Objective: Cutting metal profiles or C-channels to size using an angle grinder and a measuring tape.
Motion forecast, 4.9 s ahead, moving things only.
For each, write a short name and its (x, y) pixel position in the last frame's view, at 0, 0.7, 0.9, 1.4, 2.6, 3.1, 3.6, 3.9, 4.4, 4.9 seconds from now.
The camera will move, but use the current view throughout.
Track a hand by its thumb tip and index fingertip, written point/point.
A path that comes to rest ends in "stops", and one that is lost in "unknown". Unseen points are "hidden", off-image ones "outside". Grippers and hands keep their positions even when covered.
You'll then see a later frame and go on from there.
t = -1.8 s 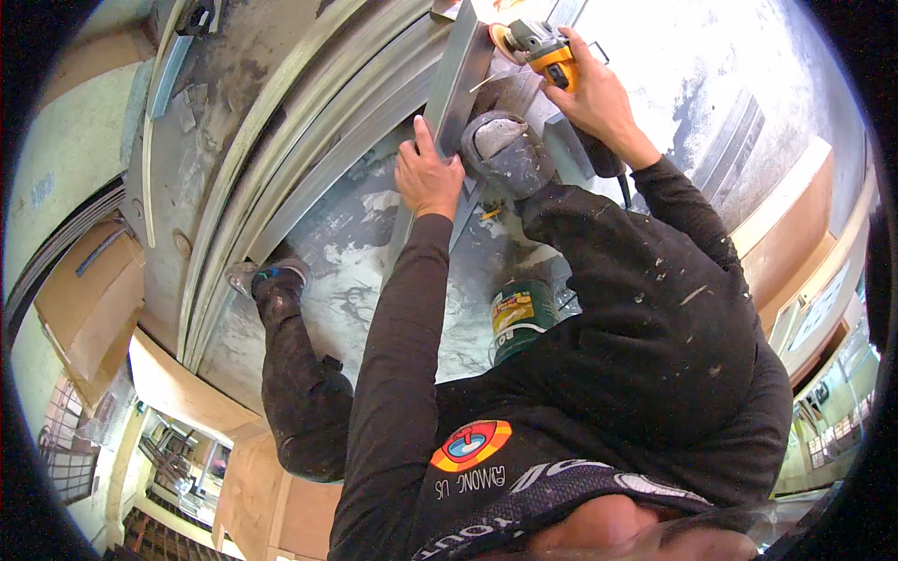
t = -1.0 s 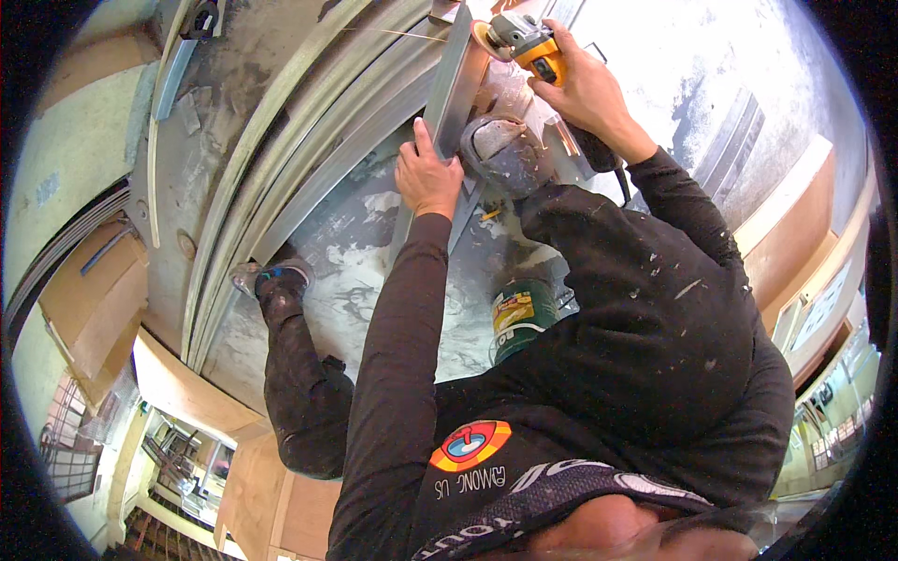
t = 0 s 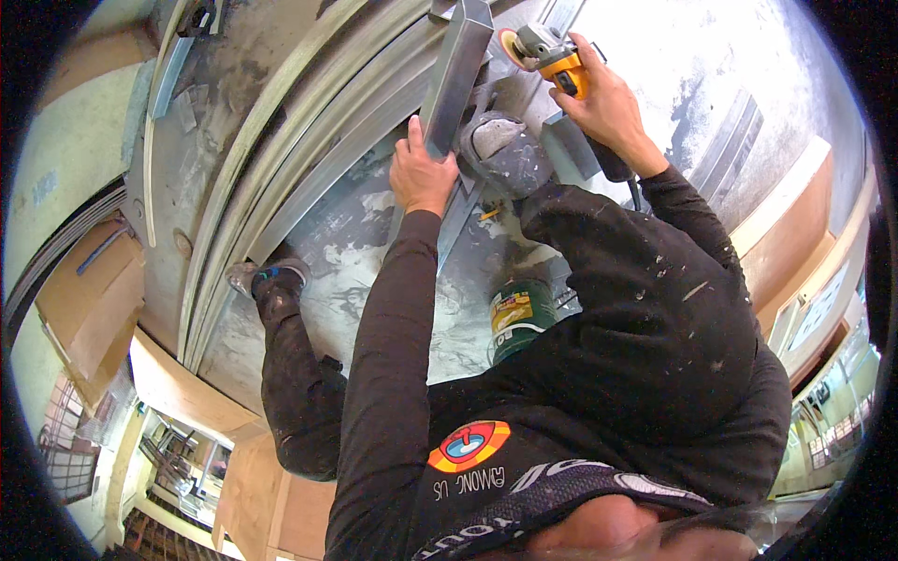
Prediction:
yellow and black angle grinder: (567, 77) (546, 27) (547, 28) (579, 86) (559, 47) (578, 87) (543, 22) (555, 41) (573, 62) (553, 49)
left hand: (448, 152)/(413, 115) (448, 152)/(413, 116) (448, 153)/(413, 116) (451, 160)/(415, 124) (457, 156)/(427, 129) stops
right hand: (559, 90)/(574, 33) (547, 42)/outside (547, 43)/outside (564, 100)/(578, 41) (534, 32)/(548, 4) (556, 83)/(576, 34) (550, 32)/outside (558, 56)/(548, 1) (572, 80)/(570, 23) (548, 65)/(548, 13)

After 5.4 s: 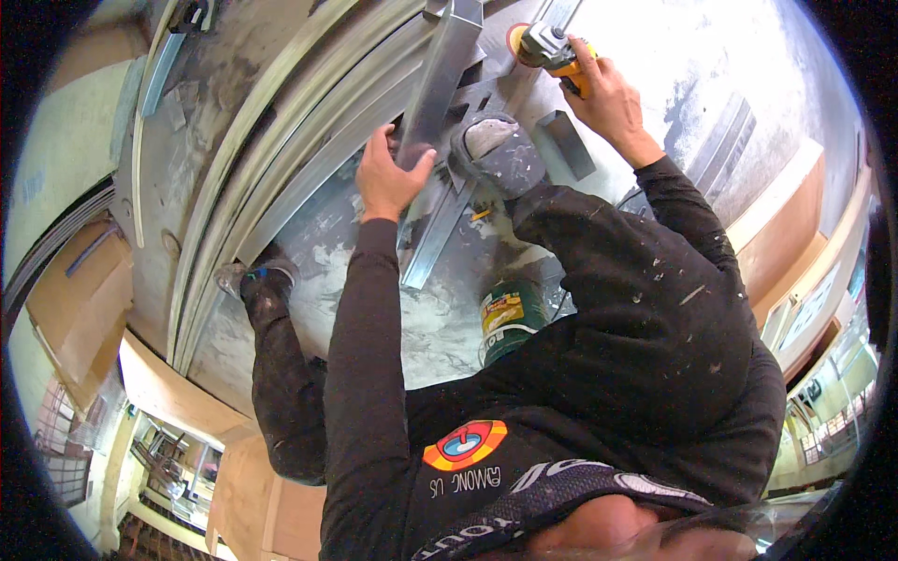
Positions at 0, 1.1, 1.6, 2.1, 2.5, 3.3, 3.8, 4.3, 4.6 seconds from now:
yellow and black angle grinder: (570, 69) (551, 52) (580, 46) (554, 55) (578, 47) (573, 43) (571, 54) (571, 57) (598, 87)
left hand: (429, 154)/(400, 134) (422, 175)/(405, 145) (420, 177)/(404, 143) (427, 175)/(402, 145) (426, 175)/(402, 145) (412, 173)/(395, 133) (403, 171)/(400, 136) (388, 167)/(388, 157) (408, 175)/(396, 145)
right hand: (564, 83)/(567, 36) (554, 74)/(541, 29) (576, 66)/(574, 18) (557, 75)/(543, 23) (579, 64)/(580, 14) (567, 61)/(585, 4) (560, 72)/(574, 20) (556, 72)/(578, 21) (601, 62)/(586, 56)

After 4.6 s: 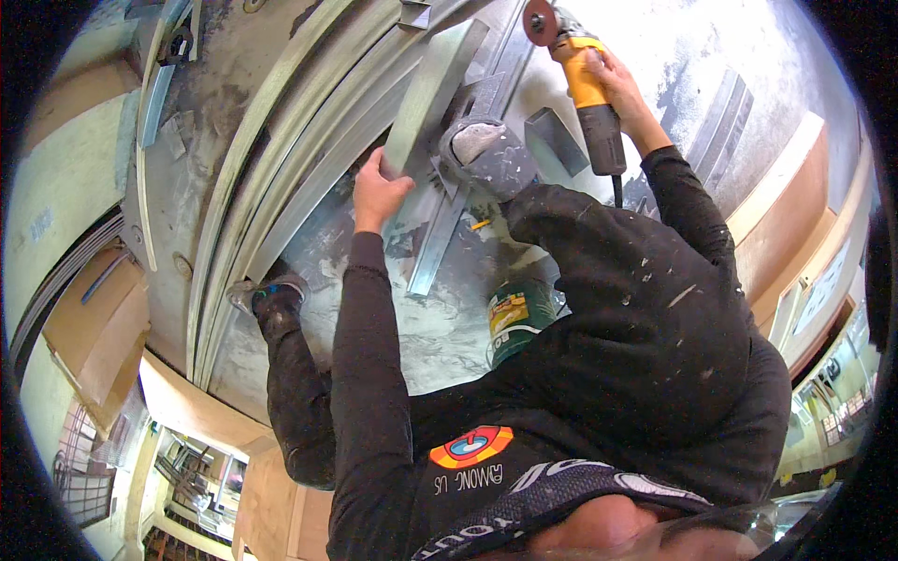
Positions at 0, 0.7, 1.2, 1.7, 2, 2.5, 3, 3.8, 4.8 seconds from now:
yellow and black angle grinder: (584, 81) (641, 101) (640, 109) (557, 106) (658, 130) stops
long rectangular metal tube: (411, 129) (376, 183) (364, 233) (356, 291) (364, 260) (370, 258) (377, 255) (382, 274) (382, 274)
short metal tube offcut: (556, 142) (556, 142) (556, 142) (556, 142) (553, 141) (549, 140) (546, 131) (542, 118) (549, 129)
left hand: (407, 181)/(394, 153) (396, 217)/(352, 194) (386, 255)/(339, 253) (376, 295)/(353, 290) (381, 274)/(352, 273) (378, 276)/(357, 263) (398, 260)/(382, 253) (472, 212)/(470, 209) (474, 162)/(464, 160)
right hand: (588, 55)/(574, 50) (649, 89)/(624, 91) (615, 127)/(638, 117) (532, 139)/(545, 114) (599, 220)/(620, 199) (554, 171)/(575, 146) (569, 215)/(577, 191) (612, 268)/(613, 243) (593, 240)/(598, 213)

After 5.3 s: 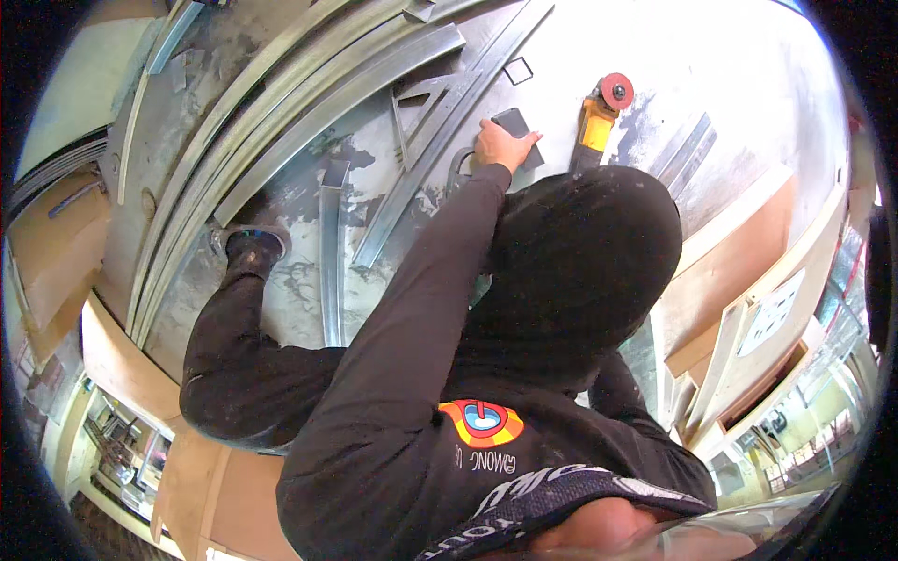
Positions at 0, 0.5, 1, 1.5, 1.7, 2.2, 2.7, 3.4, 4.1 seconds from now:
short metal tube offcut: (516, 139) (453, 95) (316, 149) (227, 199) (220, 192) (198, 225) (199, 230) stops
yellow and black tape measure: hidden (645, 88) (332, 118) (414, 37) (388, 89) (351, 139) stops
short yellow pencil: hidden (634, 62) (258, 120) (310, 110) (332, 107) (300, 156) (304, 163) (304, 159) (307, 157)
left hand: (537, 137)/(489, 128) (446, 98)/(467, 71) (280, 179)/(293, 128) (186, 240)/(185, 189) (175, 243)/(183, 192) (154, 307)/(158, 223) (156, 309)/(152, 231) unknown
right hand: (616, 198)/(619, 176) (642, 87)/(617, 50) (324, 153)/(285, 85) (390, 44)/(394, 29) (359, 107)/(370, 91) (328, 151)/(344, 128) (329, 157)/(340, 136) (329, 158)/(350, 134) (328, 156)/(355, 133)

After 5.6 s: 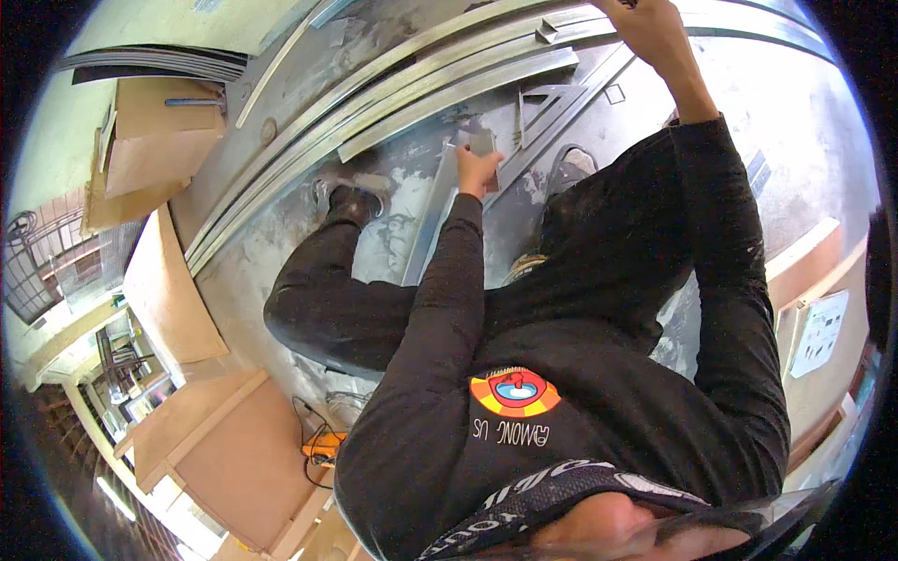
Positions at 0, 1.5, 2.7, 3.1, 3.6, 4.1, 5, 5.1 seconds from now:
short metal tube offcut: (481, 157) (416, 126) (381, 21) (402, 21) outside hidden hidden hidden
medium-length metal tube offcut: (331, 11) (331, 11) (331, 11) (331, 11) (331, 11) (336, 17) (406, 54) (416, 57)
yellow and black tape measure: (624, 4) hidden (647, 44) (649, 48) (660, 56) (688, 71) (599, 12) (565, 4)
left hand: (502, 150)/(474, 142) (405, 107)/(413, 105) outside/(392, 2) outside (333, 23)/(306, 19) (349, 28)/(336, 13) (353, 73)/(380, 57) (356, 73)/(390, 50)
right hand: outside/(612, 1) (652, 83)/(660, 95) (636, 35)/(651, 36) (640, 40)/(656, 41) (653, 49)/(666, 49) (679, 63)/(689, 65) (586, 11)/(583, 4) (557, 14)/(549, 3)

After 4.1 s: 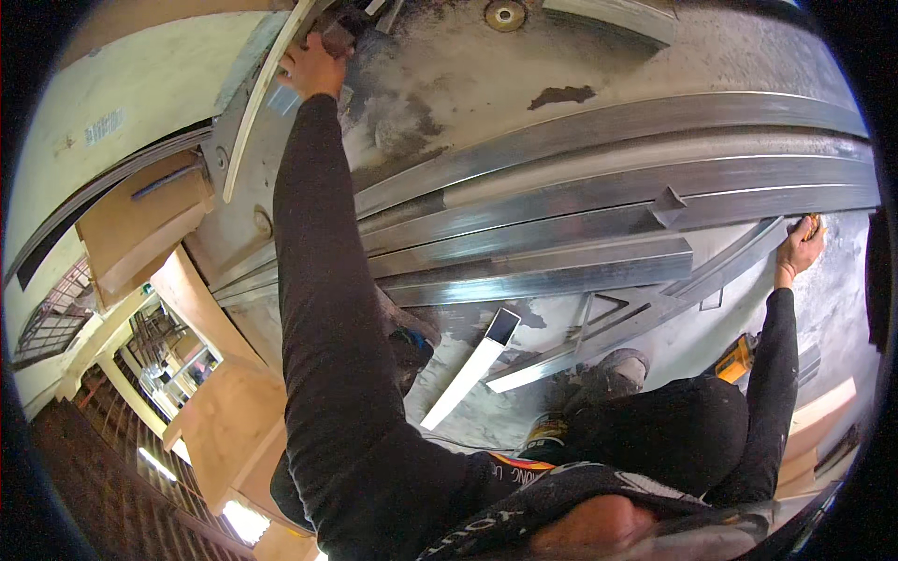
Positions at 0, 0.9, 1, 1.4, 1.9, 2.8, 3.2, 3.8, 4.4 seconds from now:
medium-length metal tube offcut: (312, 67) outside outside outside outside outside outside outside outside
yellow and black tape measure: (810, 227) (775, 277) (716, 421) (545, 547) outside hidden hidden hidden (582, 521)
short yellow pencil: hidden hidden hidden hidden hidden (598, 397) (600, 399) (599, 431) (587, 537)
left hand: (345, 54)/(319, 32) (366, 407)/(396, 344) (374, 443)/(413, 396) (430, 548)/(503, 525) (338, 545)/(392, 529) outside (222, 548)/(228, 494) (282, 510)/(297, 461) (488, 550)/(543, 521)
right hand: (806, 215)/(815, 214) (761, 283)/(767, 236) (686, 437)/(704, 395) (514, 548)/(541, 541) outside (571, 409)/(589, 402) (580, 408)/(591, 403) (638, 435)/(642, 430) (552, 512)/(568, 526)

